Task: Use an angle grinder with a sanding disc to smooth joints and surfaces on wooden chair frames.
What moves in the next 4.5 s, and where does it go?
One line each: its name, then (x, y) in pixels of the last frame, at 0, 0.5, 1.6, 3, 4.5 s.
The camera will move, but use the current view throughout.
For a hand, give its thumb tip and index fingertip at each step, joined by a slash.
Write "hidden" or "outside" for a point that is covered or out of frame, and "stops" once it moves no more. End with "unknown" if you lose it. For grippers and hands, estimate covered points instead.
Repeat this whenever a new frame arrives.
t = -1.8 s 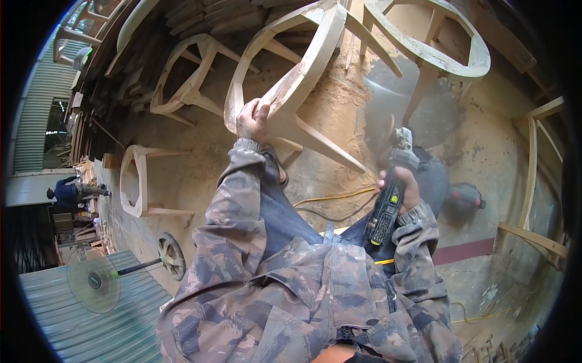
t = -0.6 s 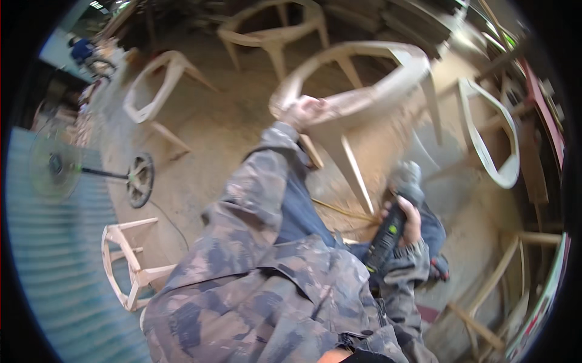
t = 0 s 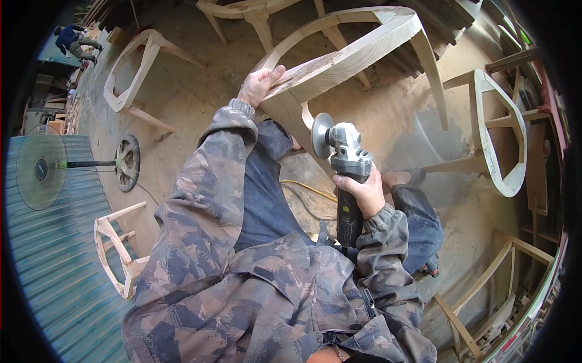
angle grinder: (348, 177) (357, 177) (344, 165) (337, 162) (339, 147)
wooden chair frame: (346, 65) (345, 75) (340, 65) (333, 61) (322, 45)
left hand: (281, 72)/(278, 84) (298, 75)/(291, 88) (279, 70)/(279, 85) (268, 72)/(273, 84) (251, 70)/(264, 81)
right hand: (338, 180)/(344, 165) (346, 185)/(352, 171) (332, 179)/(345, 152) (329, 176)/(339, 149) (336, 160)/(337, 134)

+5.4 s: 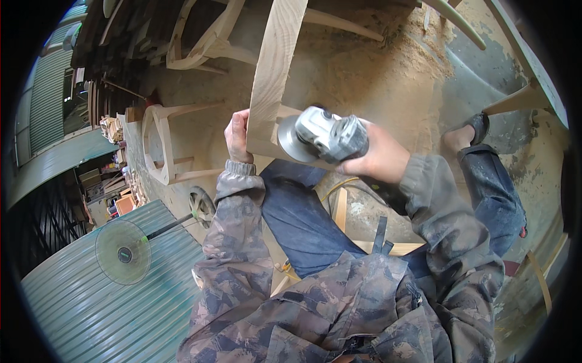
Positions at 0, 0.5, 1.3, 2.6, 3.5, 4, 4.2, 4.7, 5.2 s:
angle grinder: (342, 147) (339, 140) (343, 154) (348, 146) (346, 144) (342, 145) (348, 149) (354, 146) (347, 150)
wooden chair frame: (282, 44) (278, 42) (280, 44) (288, 48) (287, 46) (286, 44) (287, 43) (297, 42) (292, 42)
left hand: (229, 115)/(254, 111) (227, 114)/(252, 110) (230, 114)/(253, 109) (237, 113)/(256, 113) (237, 113)/(257, 110) (234, 111)/(258, 109) (236, 112)/(257, 110) (240, 108)/(261, 109) (236, 112)/(260, 110)
right hand: (341, 166)/(338, 134) (337, 158)/(334, 129) (344, 178)/(340, 139) (345, 166)/(343, 135) (344, 166)/(343, 134) (340, 172)/(339, 135) (347, 173)/(347, 139) (351, 169)/(353, 132) (344, 175)/(344, 136)

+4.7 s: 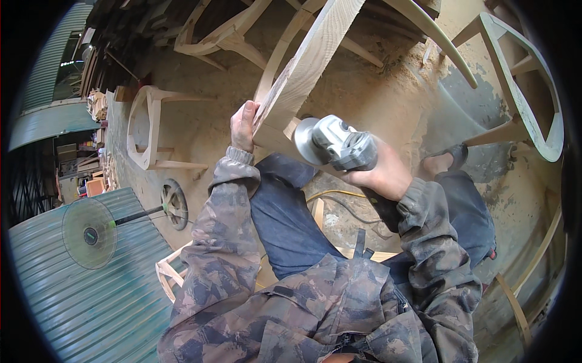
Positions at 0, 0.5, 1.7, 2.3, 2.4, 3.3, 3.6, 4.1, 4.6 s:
angle grinder: (353, 154) (346, 156) (335, 158) (334, 153) (335, 148) (363, 159) (363, 158) (361, 149) (388, 170)
wooden chair frame: (314, 53) (311, 51) (287, 53) (289, 52) (293, 51) (323, 61) (324, 58) (321, 60) (319, 79)
left hand: (247, 102)/(264, 108) (243, 104)/(263, 108) (229, 106)/(253, 109) (230, 106)/(254, 107) (231, 106)/(256, 107) (258, 100)/(272, 105) (260, 100)/(273, 106) (262, 100)/(272, 106) (282, 88)/(290, 102)
right hand: (349, 174)/(352, 142) (342, 178)/(343, 145) (336, 181)/(336, 147) (335, 174)/(335, 145) (335, 169)/(335, 139) (355, 172)/(357, 152) (354, 174)/(356, 152) (352, 163)/(355, 145) (381, 175)/(382, 164)

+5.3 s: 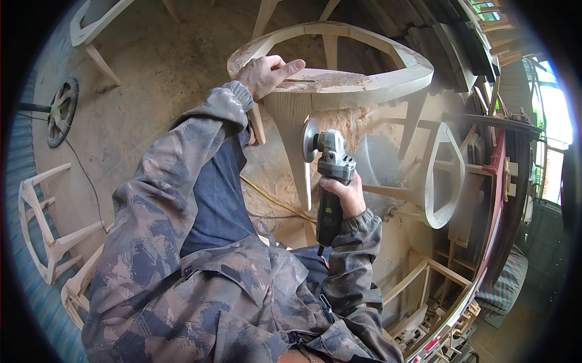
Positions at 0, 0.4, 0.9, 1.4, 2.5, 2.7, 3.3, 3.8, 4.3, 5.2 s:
angle grinder: (333, 178) (340, 193) (344, 202) (332, 195) (326, 175) (323, 176) (321, 174) (322, 171) (323, 172) (319, 164)
wooden chair frame: (329, 86) (330, 88) (335, 93) (336, 86) (348, 84) (347, 82) (347, 77) (343, 72) (345, 73) (340, 64)
left hand: (302, 65)/(284, 77) (312, 70)/(292, 80) (333, 76)/(309, 81) (319, 68)/(298, 77) (295, 61)/(278, 73) (293, 59)/(277, 72) (289, 57)/(276, 70) (284, 53)/(275, 66) (286, 55)/(274, 68) (276, 49)/(269, 64)
right hand: (324, 181)/(327, 170) (337, 191)/(332, 183) (348, 193)/(339, 194) (328, 188)/(325, 183) (319, 179)/(322, 161) (316, 180)/(320, 161) (315, 180)/(320, 160) (315, 180)/(319, 155) (317, 180)/(322, 156) (313, 175)/(315, 150)

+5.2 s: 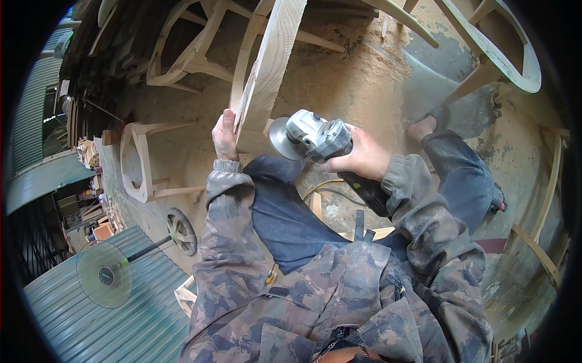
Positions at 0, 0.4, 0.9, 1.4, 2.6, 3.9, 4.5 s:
angle grinder: (331, 150) (331, 151) (327, 151) (346, 146) (371, 154) (450, 169) (480, 189)
wooden chair frame: (273, 56) (273, 55) (272, 57) (277, 52) (282, 72) (296, 69) (311, 78)
left hand: (224, 111)/(240, 117) (225, 112)/(240, 118) (223, 112)/(238, 119) (226, 111)/(241, 115) (250, 92)/(264, 100) (280, 115)/(257, 90) (299, 87)/(293, 80)
right hand: (327, 167)/(323, 139) (326, 168)/(323, 139) (324, 169)/(321, 139) (340, 160)/(338, 136) (358, 152)/(364, 147) (466, 146)/(447, 141) (507, 177)/(493, 163)

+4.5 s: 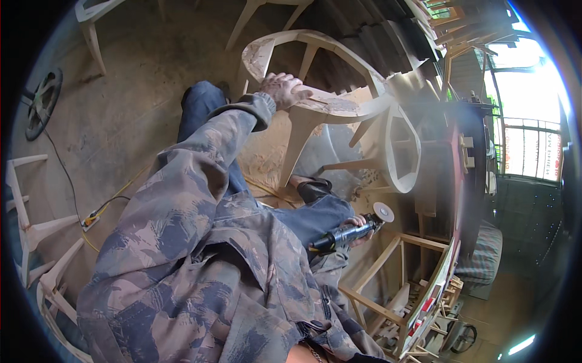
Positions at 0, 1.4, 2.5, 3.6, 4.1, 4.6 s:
angle grinder: (350, 231) (312, 195) (345, 240) (348, 233) (346, 231) (344, 240)
wooden chair frame: (314, 95) (319, 96) (330, 110) (333, 109) (333, 109) (327, 101)
left hand: (310, 93)/(299, 83) (282, 83)/(275, 76) (267, 140)/(301, 104) (328, 236)/(310, 238) (324, 223)/(311, 219) (273, 103)/(250, 104)
right hand: (374, 231)/(367, 220) (309, 185)/(304, 182) (365, 244)/(358, 232) (365, 235)/(357, 221) (366, 237)/(362, 220) (366, 247)/(367, 227)

